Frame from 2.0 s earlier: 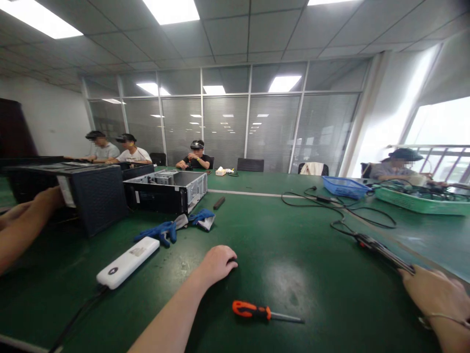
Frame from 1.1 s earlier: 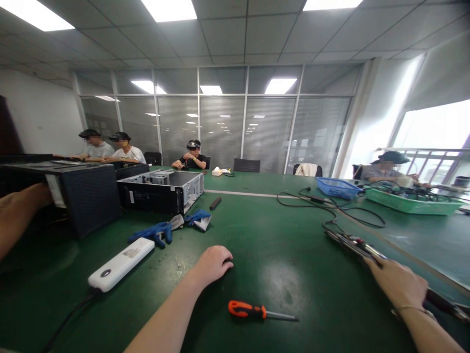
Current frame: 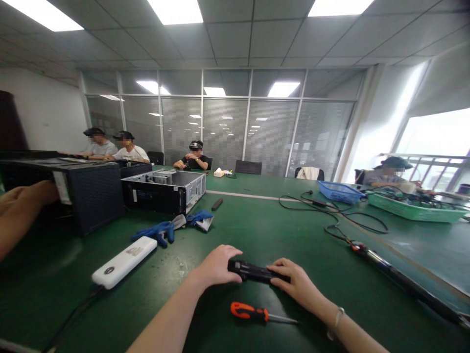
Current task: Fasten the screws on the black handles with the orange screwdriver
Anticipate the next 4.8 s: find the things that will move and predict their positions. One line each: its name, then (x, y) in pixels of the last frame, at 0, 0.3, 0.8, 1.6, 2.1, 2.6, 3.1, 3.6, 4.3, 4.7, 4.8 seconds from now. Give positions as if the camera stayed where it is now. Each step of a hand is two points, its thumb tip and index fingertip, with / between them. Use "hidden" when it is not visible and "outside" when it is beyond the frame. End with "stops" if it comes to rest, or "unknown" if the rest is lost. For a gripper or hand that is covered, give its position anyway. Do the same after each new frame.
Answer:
black handle cover shell: (257, 273) (259, 280) (261, 282) (261, 283) (260, 284) (263, 268) (258, 256) (256, 256) (257, 261) stops
black corded electric screwdriver body: (402, 278) (402, 278) (394, 274) (314, 254) (265, 261) (261, 257) (258, 261) (257, 261) (262, 267) stops
orange screwdriver: (261, 314) (261, 314) (261, 314) (261, 314) (261, 314) (261, 314) (261, 314) (261, 314) (251, 314) (265, 242) (267, 247)
left hand: (242, 285)/(243, 254) (241, 290)/(242, 270) (242, 292)/(242, 272) (242, 293)/(242, 273) (241, 294)/(237, 277) (241, 276)/(244, 260) (235, 262)/(241, 247) (233, 263)/(240, 248) (233, 269)/(237, 252) (235, 271)/(239, 254) (237, 274)/(241, 256)
right hand: (273, 279)/(265, 269) (286, 268)/(281, 259) (388, 276)/(397, 281) (320, 259)/(315, 250) (276, 269)/(268, 250) (277, 280)/(270, 260) (271, 266)/(265, 252) (271, 266)/(264, 253) (255, 311)/(248, 293) (263, 251)/(267, 236) (267, 252)/(276, 230)

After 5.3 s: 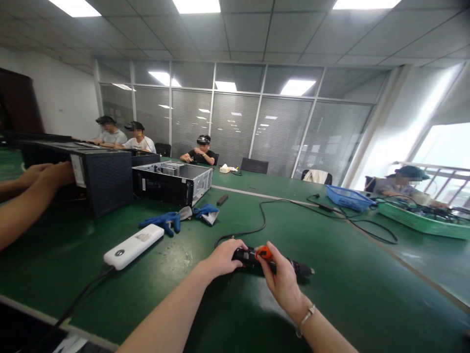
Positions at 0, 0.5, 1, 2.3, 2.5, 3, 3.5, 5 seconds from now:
black handle cover shell: (258, 258) (257, 257) (288, 262) (288, 261) (288, 261) (291, 262) (263, 257) (258, 255)
black corded electric screwdriver body: (294, 270) (297, 269) (294, 267) (296, 266) (295, 265) (297, 267) (267, 264) (298, 266)
orange screwdriver: (261, 254) (260, 251) (259, 250) (258, 254) (257, 257) (260, 257) (269, 236) (264, 234)
left hand: (243, 268)/(248, 252) (248, 266)/(249, 253) (248, 257)/(256, 255) (248, 259)/(256, 253) stops
right hand: (264, 262)/(266, 244) (265, 259)/(262, 242) (264, 261)/(262, 241) (267, 261)/(260, 246) (265, 264)/(259, 248) (266, 262)/(259, 246) (276, 243)/(286, 224) (266, 238)/(267, 220)

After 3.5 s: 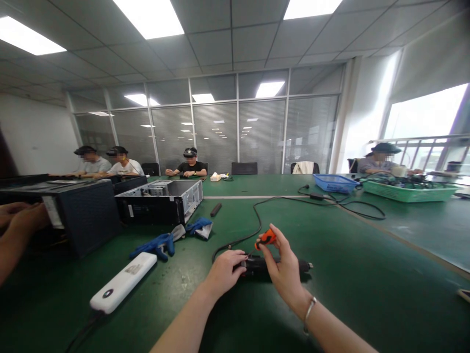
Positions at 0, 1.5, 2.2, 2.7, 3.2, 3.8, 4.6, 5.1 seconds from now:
black corded electric screwdriver body: (264, 271) (294, 266) (295, 269) (294, 269) (294, 268) (295, 268) (289, 271) (288, 272)
orange screwdriver: (260, 242) (256, 240) (253, 244) (256, 242) (255, 243) (257, 242) (247, 255) (246, 254)
left hand: (244, 270)/(250, 260) (244, 272)/(249, 256) (250, 278)/(258, 264) (244, 276)/(249, 260) (241, 274)/(246, 261) (238, 272)/(245, 266) (236, 272)/(240, 269) (238, 273)/(241, 270)
right hand: (265, 248)/(271, 228) (256, 245)/(254, 227) (255, 249)/(250, 231) (258, 248)/(256, 227) (257, 250)/(255, 226) (258, 248)/(256, 226) (253, 263)/(253, 245) (251, 263)/(249, 243)

